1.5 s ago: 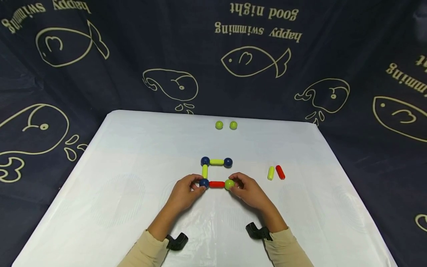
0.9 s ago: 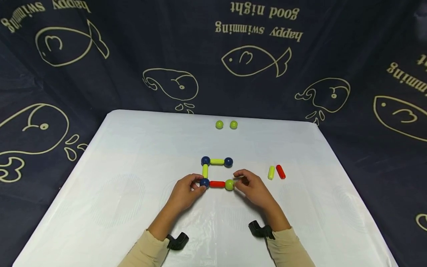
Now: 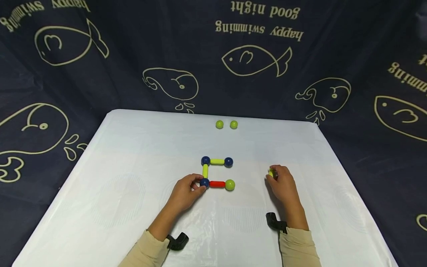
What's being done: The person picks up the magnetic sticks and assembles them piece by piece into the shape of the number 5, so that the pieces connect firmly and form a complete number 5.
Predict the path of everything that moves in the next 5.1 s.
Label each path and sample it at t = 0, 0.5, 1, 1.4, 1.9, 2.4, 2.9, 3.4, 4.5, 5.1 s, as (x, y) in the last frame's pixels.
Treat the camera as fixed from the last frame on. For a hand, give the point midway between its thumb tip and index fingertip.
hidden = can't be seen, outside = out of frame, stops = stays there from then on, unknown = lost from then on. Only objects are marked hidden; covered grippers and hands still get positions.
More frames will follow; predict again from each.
magnetic stick-and-ball assembly: (217, 184) (217, 184) (217, 183) (217, 184) (218, 184) (220, 182) (222, 172) stops
yellow-green magnetic stick: (271, 173) (269, 175) (264, 175) (260, 176) (257, 176) (247, 180) (242, 185) (235, 186) stops
right hand: (271, 172) (269, 175) (263, 177) (261, 179) (258, 178) (247, 179) (242, 183) (234, 186) (237, 174) (234, 173)

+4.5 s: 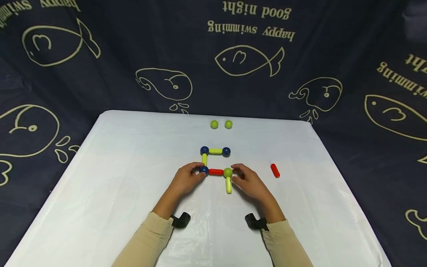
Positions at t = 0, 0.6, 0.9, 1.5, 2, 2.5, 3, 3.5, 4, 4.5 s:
green magnetic ball: (214, 125) (214, 125) (214, 125) (215, 125) (213, 129) (209, 160) (218, 202) (224, 199) stops
left hand: (205, 170) (202, 147) (208, 135) (216, 124) (215, 129) (211, 161) (218, 203) (224, 202) (218, 191) (203, 172)

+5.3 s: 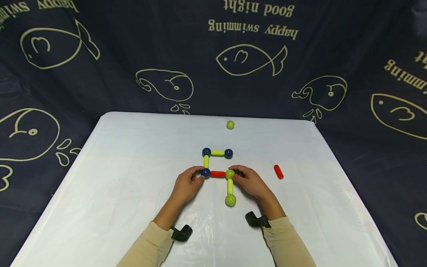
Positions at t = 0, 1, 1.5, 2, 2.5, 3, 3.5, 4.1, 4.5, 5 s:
red magnetic stick: (278, 172) (278, 172) (270, 172) (238, 180) (218, 194) (217, 198) stops
left hand: (205, 174) (205, 174) (205, 174) (205, 174) (204, 174) (204, 174) (204, 174) (204, 174) (204, 174) (207, 154)
right hand: (230, 174) (281, 169) (272, 173) (239, 182) (220, 196) (219, 200) (224, 195) (228, 203) stops

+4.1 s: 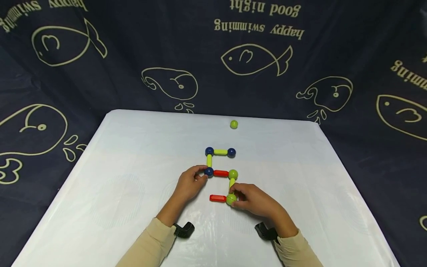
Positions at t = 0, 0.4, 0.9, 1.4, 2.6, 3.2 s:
green magnetic ball: (234, 125) (234, 125) (234, 125) (234, 125) (229, 130) (210, 160)
left hand: (208, 173) (208, 173) (211, 153) (228, 130) (231, 132) (214, 159)

